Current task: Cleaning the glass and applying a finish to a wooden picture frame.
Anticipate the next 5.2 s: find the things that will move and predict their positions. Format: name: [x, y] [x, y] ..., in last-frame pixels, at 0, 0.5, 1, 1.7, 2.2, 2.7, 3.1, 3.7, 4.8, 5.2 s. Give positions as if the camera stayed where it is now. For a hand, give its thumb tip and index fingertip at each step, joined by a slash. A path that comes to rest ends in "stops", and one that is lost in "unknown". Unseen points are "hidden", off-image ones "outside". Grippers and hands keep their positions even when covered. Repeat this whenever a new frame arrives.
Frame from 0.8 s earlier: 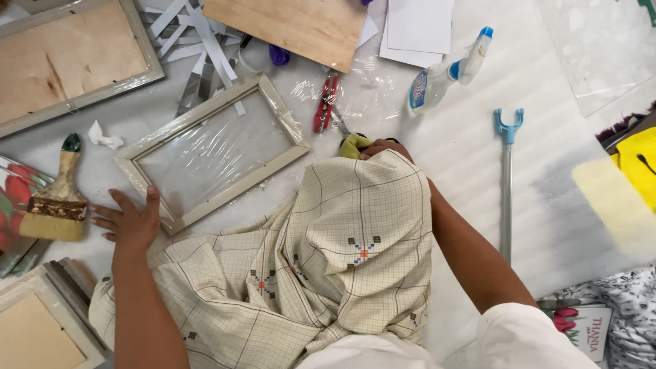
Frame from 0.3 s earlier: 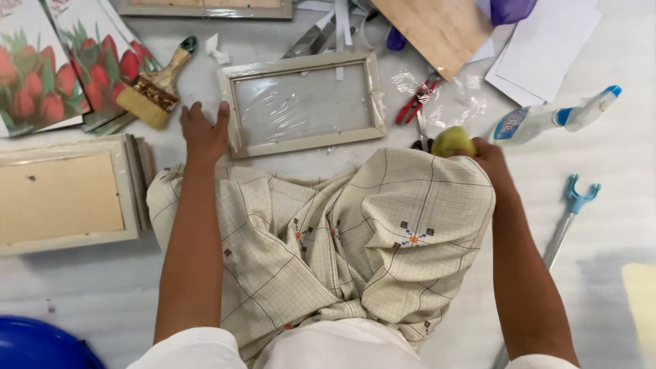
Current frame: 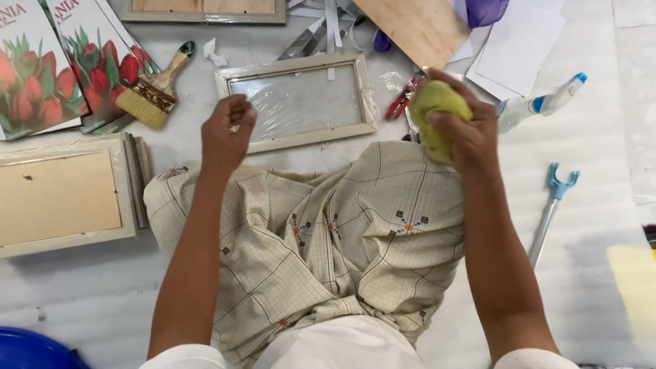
yellow-green cloth with black trim: [439, 118] [330, 164] [327, 169] [334, 161] [324, 131] [263, 124] [246, 82] [248, 98] [262, 81] [280, 124]
left hand: [253, 113]/[246, 98] [316, 148]/[322, 143] [293, 134]/[303, 128] [330, 168]/[340, 166] [217, 115]/[204, 110] [241, 133]/[223, 104] [236, 134]/[225, 111] [240, 133]/[228, 110] [240, 131]/[228, 110] [244, 126]/[227, 110]
right hand: [427, 115]/[422, 97] [343, 126]/[340, 135] [346, 153]/[333, 130] [326, 169]/[322, 148] [317, 130]/[314, 112] [276, 125]/[273, 123] [258, 97]/[255, 87] [258, 106]/[263, 98] [271, 95]/[270, 91] [291, 128]/[293, 122]

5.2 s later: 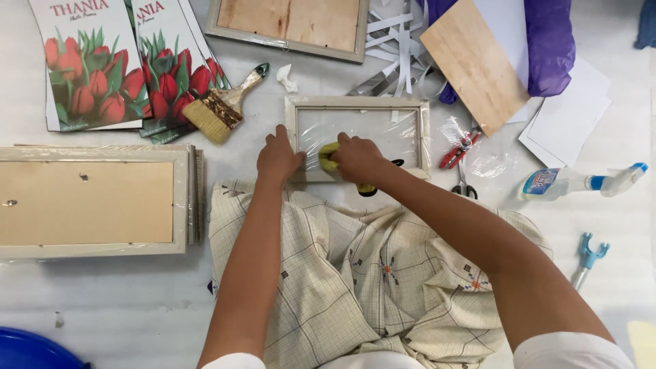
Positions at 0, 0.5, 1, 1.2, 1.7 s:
yellow-green cloth with black trim: [331, 158] [338, 135] [351, 121] [352, 122] [371, 128]
right hand: [343, 164]/[343, 157] [347, 147]/[346, 142] [360, 132]/[359, 127] [360, 135]/[359, 129] [380, 138]/[378, 134]

